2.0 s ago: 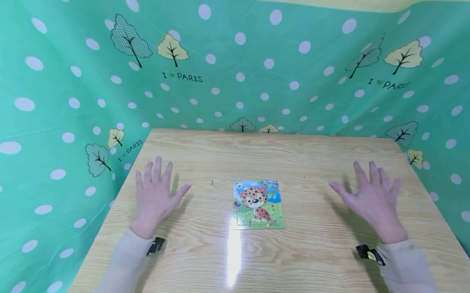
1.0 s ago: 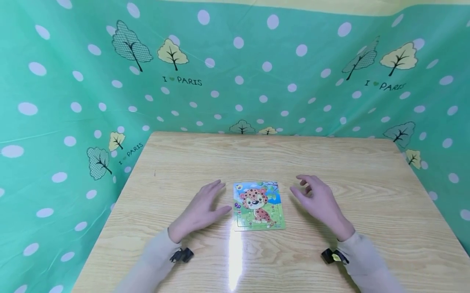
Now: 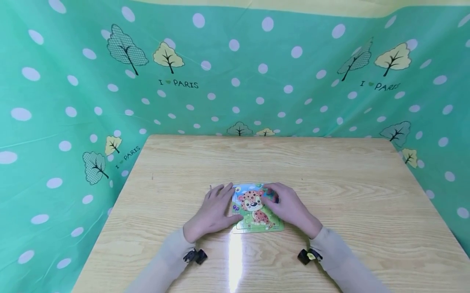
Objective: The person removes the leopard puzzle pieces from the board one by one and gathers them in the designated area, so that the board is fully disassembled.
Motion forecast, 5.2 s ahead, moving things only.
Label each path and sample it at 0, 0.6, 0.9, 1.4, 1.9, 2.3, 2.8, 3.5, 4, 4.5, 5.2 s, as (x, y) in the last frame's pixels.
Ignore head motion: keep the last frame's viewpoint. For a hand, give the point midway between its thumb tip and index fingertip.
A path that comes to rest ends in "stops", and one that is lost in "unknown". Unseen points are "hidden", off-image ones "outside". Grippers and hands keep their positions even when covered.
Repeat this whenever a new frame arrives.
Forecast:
blue corner puzzle piece with leopard ear: (242, 193) (242, 193) (242, 193) (242, 193) (242, 193) (241, 193) (241, 192) (243, 194) (244, 193) (250, 189) (260, 190)
right hand: (259, 195) (243, 195) (241, 194) (240, 195) (236, 196) (234, 197) (235, 198) (239, 198) (244, 189) (251, 185) (263, 184)

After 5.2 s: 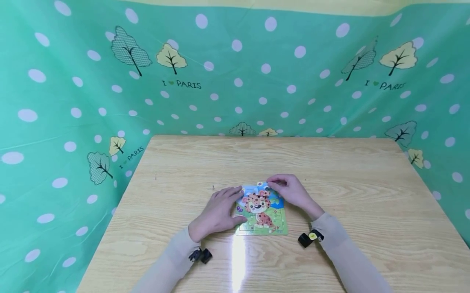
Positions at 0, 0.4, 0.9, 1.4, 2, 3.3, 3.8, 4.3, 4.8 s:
blue corner puzzle piece with leopard ear: (263, 190) (274, 188) (288, 186) (303, 184) (318, 182) (323, 182) stops
right hand: (266, 184) (277, 182) (292, 180) (307, 178) (324, 176) (330, 174) (326, 176) (326, 177) (313, 180)

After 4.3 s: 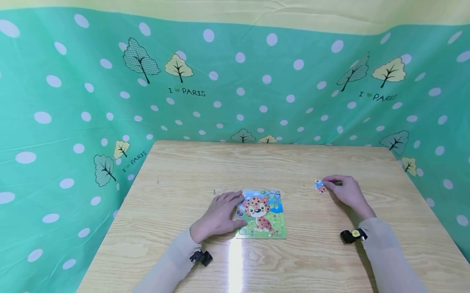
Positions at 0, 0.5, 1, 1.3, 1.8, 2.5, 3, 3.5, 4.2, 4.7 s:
right hand: (323, 182) (312, 184) (299, 189) (290, 190) (271, 192) (250, 201) (244, 204) (245, 203) stops

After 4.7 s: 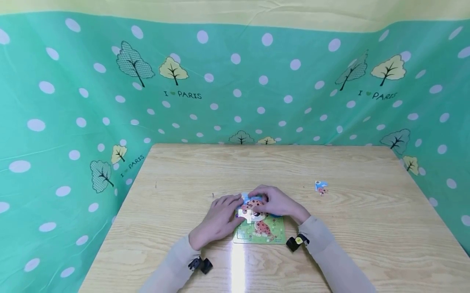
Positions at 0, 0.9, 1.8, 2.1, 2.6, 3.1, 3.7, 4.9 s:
puzzle piece with spotted leopard forehead: (256, 202) (257, 202) (256, 201) (258, 200) (263, 201) (271, 199) (275, 197) (303, 187)
left hand: (242, 210) (242, 210) (243, 210) (245, 213) stops
right hand: (248, 204) (252, 198) (251, 196) (253, 192) (259, 192) (269, 194) (276, 193) (305, 182)

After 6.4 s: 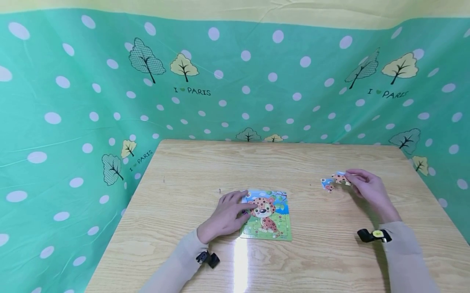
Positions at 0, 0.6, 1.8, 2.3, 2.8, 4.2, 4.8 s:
puzzle piece with spotted leopard forehead: (341, 178) (345, 185) (341, 186) (339, 186) hidden (343, 188) (343, 188)
right hand: (345, 174) (350, 180) (347, 182) (344, 180) (333, 182) (304, 191) (293, 196)

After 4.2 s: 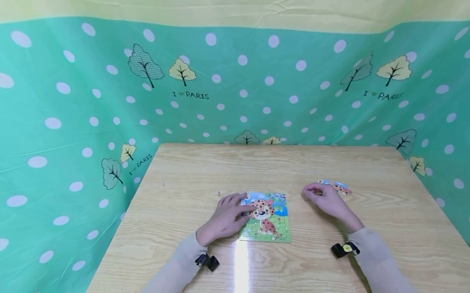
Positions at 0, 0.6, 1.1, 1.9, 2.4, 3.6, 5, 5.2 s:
right hand: (302, 193) (292, 197) (281, 198) (267, 200) (269, 199) (268, 199) (273, 207) (272, 207)

